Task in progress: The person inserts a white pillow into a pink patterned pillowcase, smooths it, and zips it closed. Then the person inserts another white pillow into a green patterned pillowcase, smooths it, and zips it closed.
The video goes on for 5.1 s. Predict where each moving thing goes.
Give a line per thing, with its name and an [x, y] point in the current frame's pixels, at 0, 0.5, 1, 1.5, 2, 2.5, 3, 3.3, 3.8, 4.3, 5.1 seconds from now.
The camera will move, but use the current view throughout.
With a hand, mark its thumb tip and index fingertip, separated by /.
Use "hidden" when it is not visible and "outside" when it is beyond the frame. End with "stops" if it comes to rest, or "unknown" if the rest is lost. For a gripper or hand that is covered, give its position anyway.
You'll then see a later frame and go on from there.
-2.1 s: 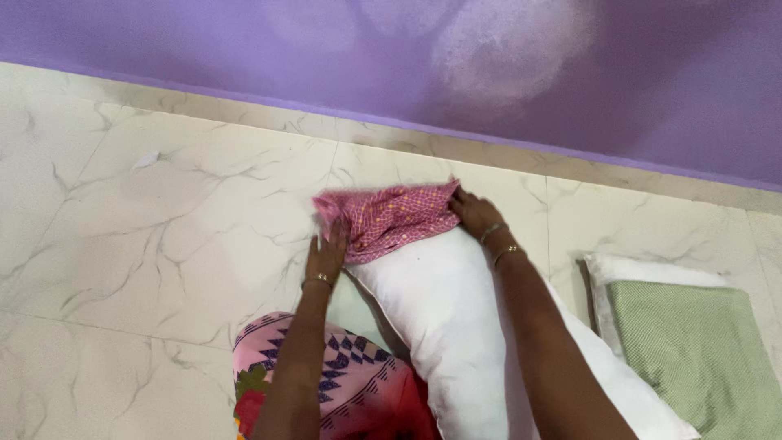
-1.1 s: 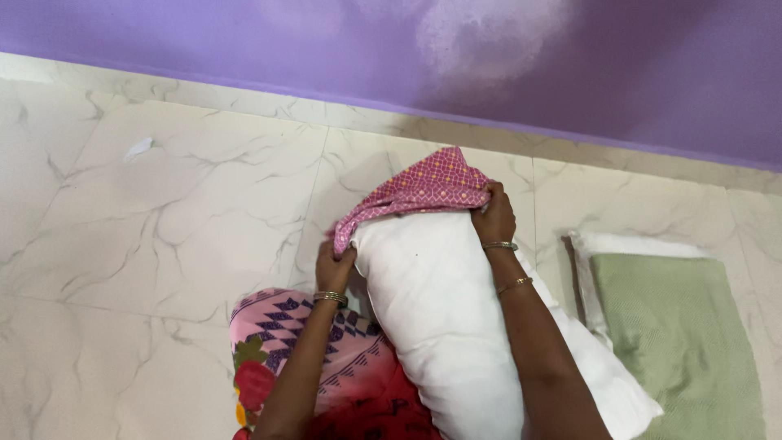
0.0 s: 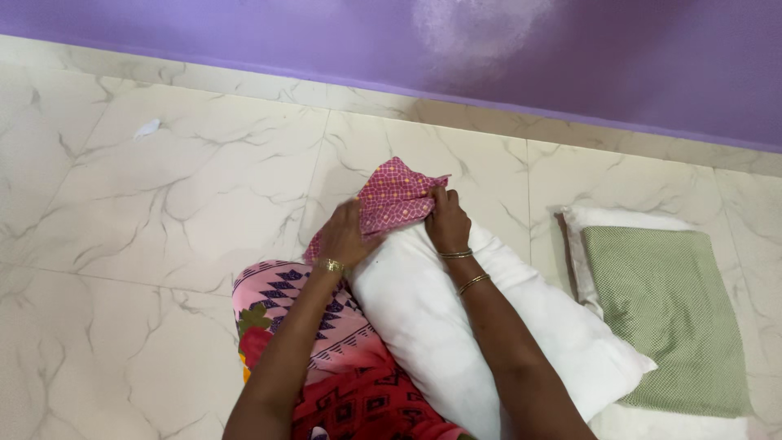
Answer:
pink patterned pillowcase: [389, 199] [386, 174] [375, 173] [386, 228] [392, 211] [395, 213] [404, 204] [408, 225] [408, 224] [393, 217] [379, 205]
plump white pillow: [464, 318] [479, 311] [479, 310] [488, 313] [485, 307] [491, 307] [494, 306] [503, 312] [498, 315] [500, 311] [464, 311]
left hand: [384, 237]/[355, 200] [385, 185]/[378, 168] [367, 175]/[370, 160] [445, 248]/[446, 246] [354, 252]/[348, 238] [384, 256]/[385, 239] [379, 252]/[366, 247] [415, 293]/[401, 282] [363, 245]/[357, 236] [389, 318]/[386, 309] [383, 234]/[382, 208]
right hand: [430, 207]/[432, 192] [408, 222]/[421, 196] [386, 242]/[381, 218] [404, 226]/[404, 209] [374, 282]/[397, 239] [368, 255]/[373, 245] [415, 232]/[410, 226] [400, 237]/[398, 231] [403, 239]/[402, 232] [388, 235]/[389, 223] [441, 239]/[456, 234]

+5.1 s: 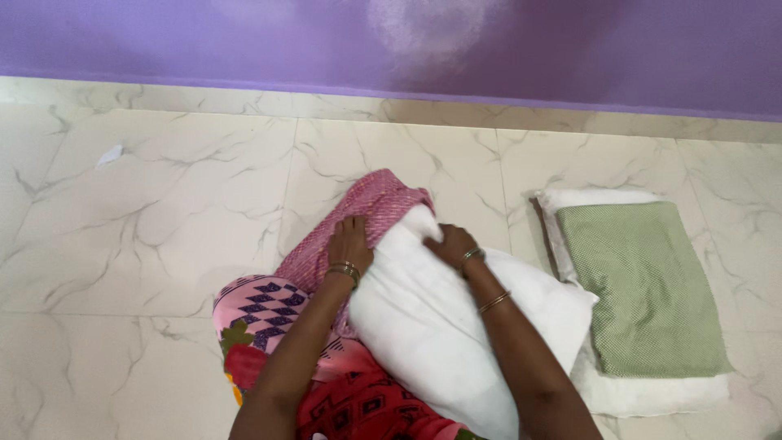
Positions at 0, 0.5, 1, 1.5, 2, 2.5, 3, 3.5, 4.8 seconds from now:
pink patterned pillowcase: [358, 213] [357, 219] [384, 236] [381, 230] [383, 235] [430, 219] [411, 225] [409, 219] [396, 225]
plump white pillow: [452, 312] [445, 331] [442, 319] [468, 310] [479, 308] [507, 298] [473, 311] [467, 315] [419, 333]
left hand: [364, 242]/[361, 216] [449, 235]/[451, 227] [376, 279]/[386, 268] [354, 285]/[345, 268] [396, 302]/[382, 291] [415, 351]/[406, 348] [402, 322]/[390, 308] [429, 321]/[412, 298] [403, 284]/[418, 266]
right hand: [423, 242]/[438, 234] [402, 272]/[409, 259] [412, 240]/[417, 224] [354, 310]/[356, 275] [356, 278]/[360, 252] [408, 203]/[419, 189] [448, 240]/[459, 234] [505, 283]/[512, 256] [448, 291]/[462, 268]

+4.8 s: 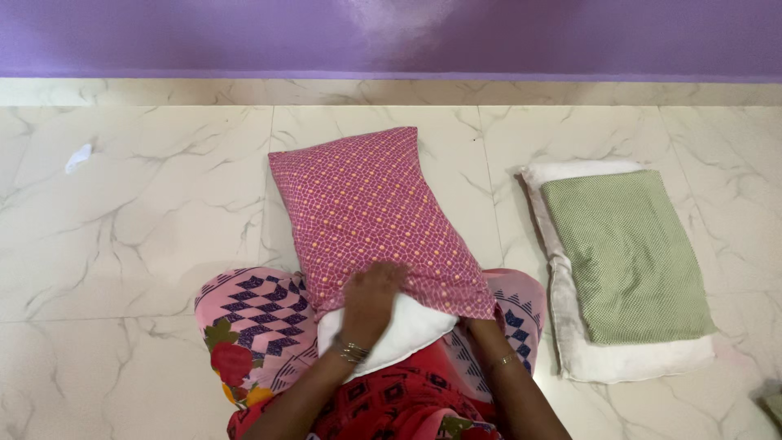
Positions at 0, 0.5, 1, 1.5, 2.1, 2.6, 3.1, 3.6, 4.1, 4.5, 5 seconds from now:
pink patterned pillowcase: [376, 220] [368, 222] [374, 194] [383, 170] [366, 176] [369, 197] [359, 219] [366, 215] [363, 222] [358, 219] [365, 228]
plump white pillow: [406, 328] [421, 319] [407, 265] [396, 226] [373, 259] hidden hidden hidden hidden hidden hidden
left hand: [385, 280]/[399, 260] [368, 294]/[375, 284] [323, 272]/[314, 258] [407, 258]/[403, 255] [389, 307]/[384, 306] [384, 314]/[386, 307] [308, 311]/[313, 285] [351, 315]/[358, 304] [311, 343]/[317, 337] [306, 326]/[309, 321] [324, 335]/[312, 329]
right hand: [433, 283]/[446, 259] [360, 347]/[351, 323] [393, 240]/[391, 231] [400, 208]/[403, 202] [364, 228]/[367, 223] [377, 299]/[385, 307] [447, 319]/[445, 313] [344, 300]/[325, 262] [330, 335]/[311, 284] [368, 319]/[351, 269] [408, 357]/[406, 331]

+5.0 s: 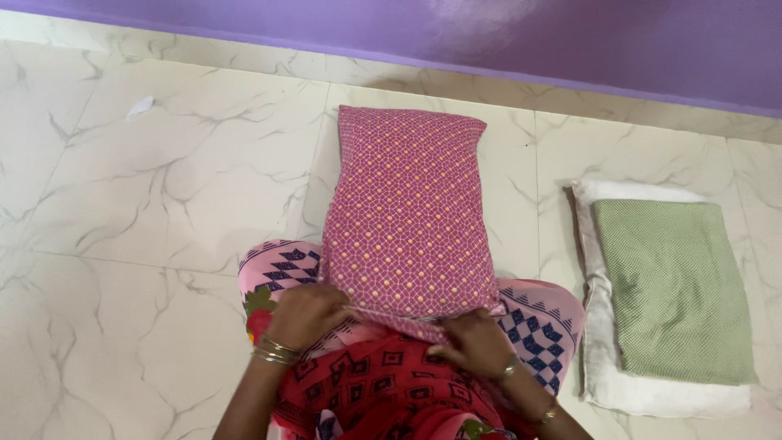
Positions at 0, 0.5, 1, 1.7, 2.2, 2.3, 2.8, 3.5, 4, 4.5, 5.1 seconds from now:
pink patterned pillowcase: [409, 213] [421, 199] [413, 203] [418, 206] [408, 175] [406, 174] [408, 168] [406, 169] [405, 171] [424, 176] [419, 197]
left hand: [355, 311]/[343, 303] [386, 286]/[372, 277] [433, 304]/[436, 276] [364, 294]/[355, 289] [371, 234]/[369, 223] [393, 236]/[389, 207] [412, 219]/[403, 186] [410, 221]/[403, 189] [335, 193]/[321, 199] [420, 250]/[419, 253] [408, 192]/[395, 156]
right hand: [432, 347]/[433, 322] [519, 272]/[518, 258] [498, 275]/[489, 270] [495, 262]/[499, 260] [490, 233]/[492, 224] [479, 230]/[491, 209] [408, 205]/[420, 175] [411, 211]/[417, 185] [411, 265]/[421, 242] [480, 226]/[505, 208] [412, 196]/[430, 168]

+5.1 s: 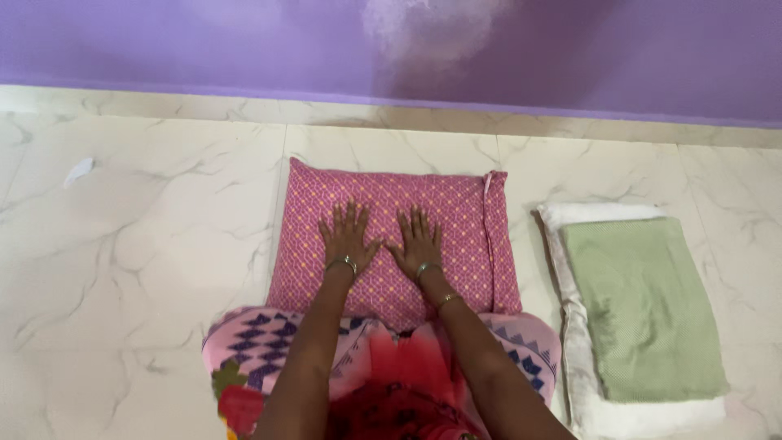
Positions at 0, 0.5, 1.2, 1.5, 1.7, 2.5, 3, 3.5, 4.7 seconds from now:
pink patterned pillowcase: [393, 242] [404, 198] [412, 269] [413, 258] [408, 245] [409, 272] [423, 287] [438, 285] [438, 285]
white pillow with brown edge: [631, 318] [631, 318] [631, 318] [631, 318] [631, 318] [631, 318] [631, 318] [631, 318] [506, 243]
green patterned pillowcase: [640, 309] [640, 309] [640, 309] [640, 309] [640, 309] [640, 309] [640, 309] [640, 309] [528, 236]
left hand: [382, 239]/[364, 204] [384, 237]/[368, 209] [360, 252]/[336, 225] [356, 252]/[329, 227] [356, 252]/[330, 228] [352, 260]/[324, 234] [371, 302]/[341, 272] [391, 317]/[358, 277] [482, 346]/[458, 279]
right hand: [386, 242]/[401, 210] [390, 243]/[404, 215] [421, 261]/[443, 233] [431, 261]/[456, 234] [428, 261]/[454, 236] [431, 271]/[453, 243] [431, 302]/[453, 262] [493, 271]/[502, 256] [534, 304]/[555, 282]

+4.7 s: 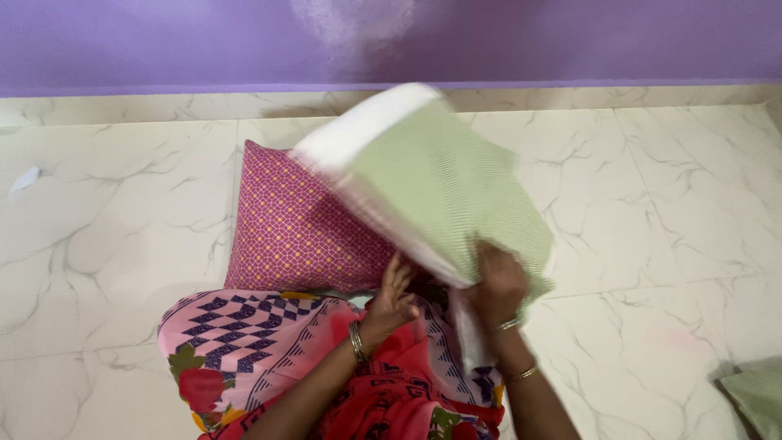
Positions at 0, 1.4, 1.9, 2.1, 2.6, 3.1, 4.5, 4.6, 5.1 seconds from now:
pink patterned pillowcase: [312, 226] [424, 193] [513, 227] [562, 268] [575, 294] stops
white pillow with brown edge: [422, 202] [324, 279] [319, 270] [312, 250] [322, 227] [317, 208] stops
green patterned pillowcase: [446, 196] [312, 276] [305, 260] [302, 239] [319, 223] [316, 205] stops
left hand: [414, 306]/[397, 250] [286, 319]/[294, 315] [286, 290]/[290, 285] [296, 273]/[296, 271] [326, 254]/[324, 265] [359, 312]/[349, 306] [342, 288]/[336, 293] [298, 268]/[295, 269] [268, 269]/[241, 228]
right hand: [464, 263]/[478, 239] [514, 220]/[526, 229] [592, 297]/[595, 311] [622, 354]/[619, 375] [566, 335]/[621, 332] [416, 276]/[421, 262] [370, 265]/[380, 248] [375, 267]/[393, 238] [401, 258]/[402, 244]

